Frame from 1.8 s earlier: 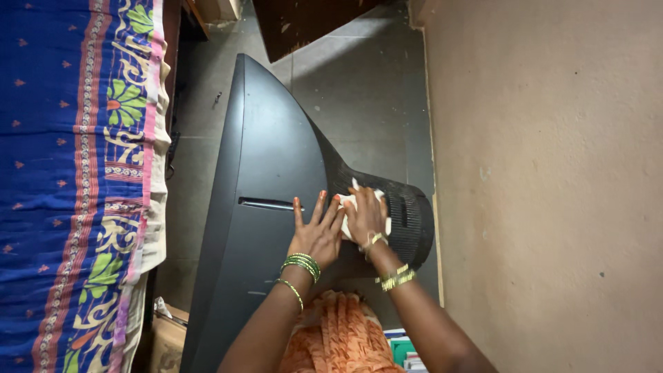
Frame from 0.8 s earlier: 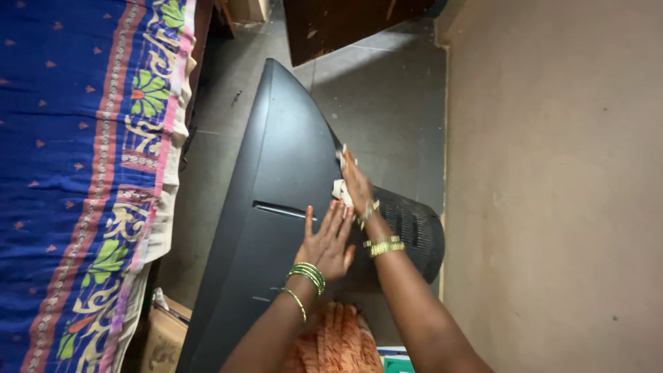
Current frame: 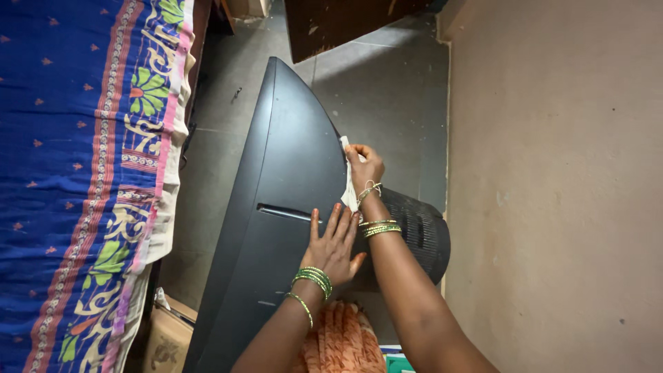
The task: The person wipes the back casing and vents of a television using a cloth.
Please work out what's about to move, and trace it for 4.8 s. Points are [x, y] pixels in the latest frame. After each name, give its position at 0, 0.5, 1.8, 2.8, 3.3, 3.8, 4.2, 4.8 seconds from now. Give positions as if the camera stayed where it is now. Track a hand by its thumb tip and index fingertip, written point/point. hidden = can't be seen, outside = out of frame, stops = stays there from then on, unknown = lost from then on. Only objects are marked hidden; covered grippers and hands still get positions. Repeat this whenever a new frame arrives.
white cloth: [349, 181] [353, 186] [358, 186] [351, 189] [353, 192] [361, 205] [367, 192] [437, 227]
right hand: [350, 148]/[353, 149] [349, 148]/[348, 150] [347, 147]/[347, 146] [353, 161]/[354, 162] [359, 168]/[359, 168] [359, 204]/[359, 184] [361, 175]/[361, 165] [430, 213]/[436, 204]

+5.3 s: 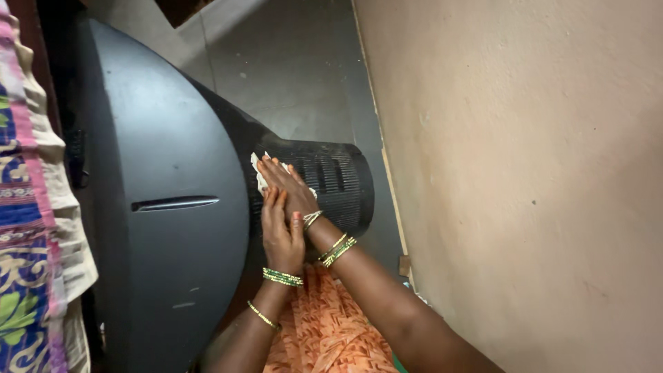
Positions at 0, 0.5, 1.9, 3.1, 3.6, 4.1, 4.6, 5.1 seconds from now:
white cloth: [271, 174] [299, 149] [352, 173] [320, 214] [344, 241] [297, 262] [328, 249] [342, 234]
left hand: [296, 210]/[281, 189] [332, 155]/[311, 137] [339, 232]/[340, 205] [326, 269]/[315, 232] [339, 282]/[342, 252] [318, 297]/[298, 266] [348, 287]/[342, 260] [346, 278]/[341, 240]
right hand: [264, 188]/[261, 162] [296, 156]/[299, 148] [350, 175]/[355, 157] [318, 214]/[337, 198] [314, 246]/[345, 237] [274, 275]/[308, 255] [296, 238]/[327, 226] [291, 242]/[324, 229]

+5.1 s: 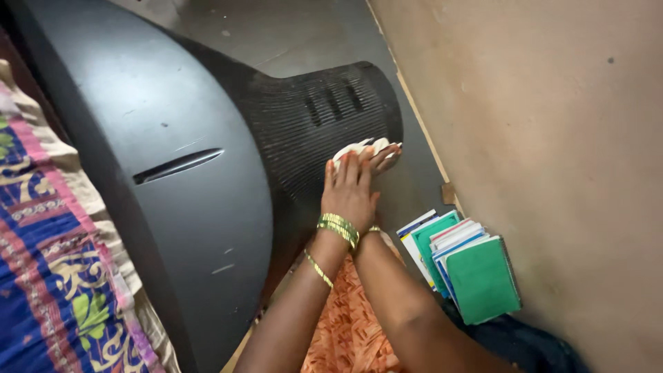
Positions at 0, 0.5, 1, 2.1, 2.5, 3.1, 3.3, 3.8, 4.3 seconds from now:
white cloth: [363, 151] [321, 175] [251, 89] [243, 273] [229, 258] [233, 257] [222, 307] [219, 323] [222, 305]
left hand: [378, 196]/[364, 158] [348, 223]/[322, 194] [287, 133]/[260, 100] [245, 356]/[228, 320] [260, 333]/[225, 297] [253, 315]/[229, 281] outside/[220, 348] [243, 361]/[211, 341] [244, 331]/[222, 308]
right hand: [311, 175]/[342, 152] [278, 196]/[309, 166] [255, 101]/[266, 69] [244, 302]/[248, 261] [235, 291]/[226, 254] [243, 280]/[231, 238] [235, 338]/[217, 301] [246, 322]/[229, 292] [258, 282]/[243, 267]

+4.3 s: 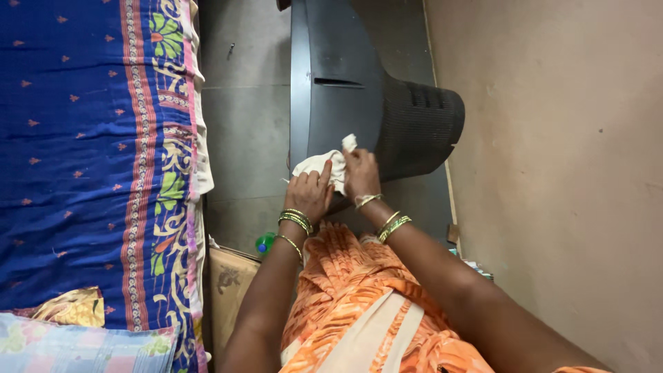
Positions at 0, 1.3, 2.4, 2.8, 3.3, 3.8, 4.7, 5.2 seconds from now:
white cloth: [323, 167] [313, 149] [318, 129] [343, 127] [324, 122] [335, 126] stops
left hand: [332, 187]/[328, 164] [327, 176]/[319, 146] [336, 152]/[321, 132] [342, 149]/[330, 123] [343, 146]/[323, 128] stops
right hand: [348, 164]/[344, 150] [325, 147]/[329, 120] [327, 125]/[311, 110] [350, 103]/[345, 98] [308, 108]/[298, 98] [312, 106]/[302, 100] [310, 100]/[302, 97] [312, 99]/[299, 98]

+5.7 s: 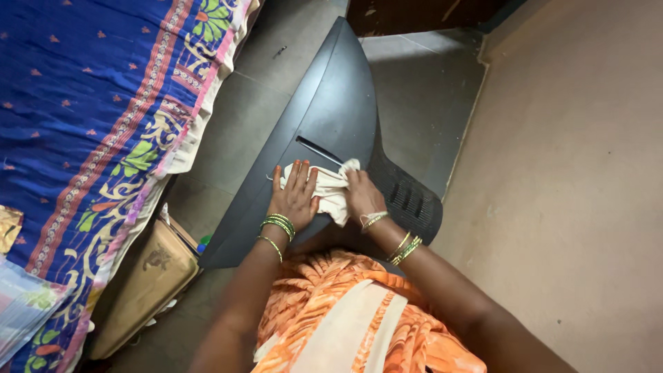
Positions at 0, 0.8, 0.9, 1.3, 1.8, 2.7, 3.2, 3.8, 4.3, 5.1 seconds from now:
white cloth: [327, 189] [330, 141] [328, 137] [337, 113] [341, 94] [342, 99] [341, 145] [331, 105] [326, 118] [337, 75]
left hand: [318, 198]/[314, 168] [322, 158]/[310, 127] [322, 162]/[316, 131] [329, 162]/[319, 130] [337, 150]/[325, 119] [334, 143]/[324, 109] [334, 149]/[338, 132] [319, 136]/[322, 117] [319, 154]/[323, 127] [351, 123]/[337, 89]
right hand: [347, 191]/[349, 174] [322, 152]/[324, 129] [324, 151]/[326, 129] [328, 119]/[330, 92] [327, 74]/[343, 50] [356, 76]/[373, 64] [346, 139]/[352, 139] [362, 77]/[347, 82] [326, 126]/[333, 106] [342, 65]/[341, 52]

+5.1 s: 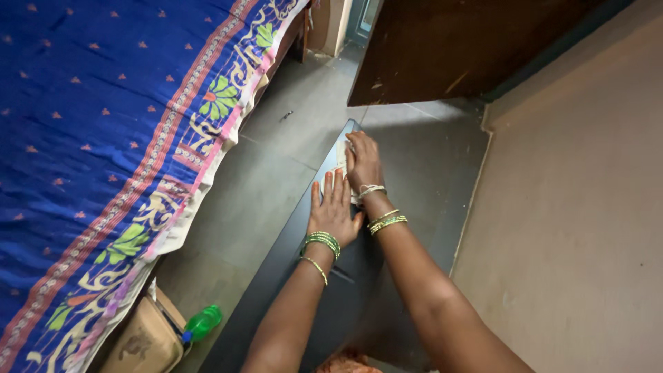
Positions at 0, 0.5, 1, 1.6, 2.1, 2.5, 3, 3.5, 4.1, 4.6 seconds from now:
white cloth: [344, 162] [345, 156] [345, 158] [351, 155] [349, 161] [349, 174] [350, 154] stops
right hand: [349, 151]/[348, 138] [341, 141]/[346, 140] [344, 133]/[347, 132] [348, 121]/[350, 120] [341, 130]/[343, 127] [340, 154]/[341, 152] [356, 122]/[356, 119] [356, 124]/[358, 125] [352, 113]/[354, 113] [349, 150]/[357, 124]

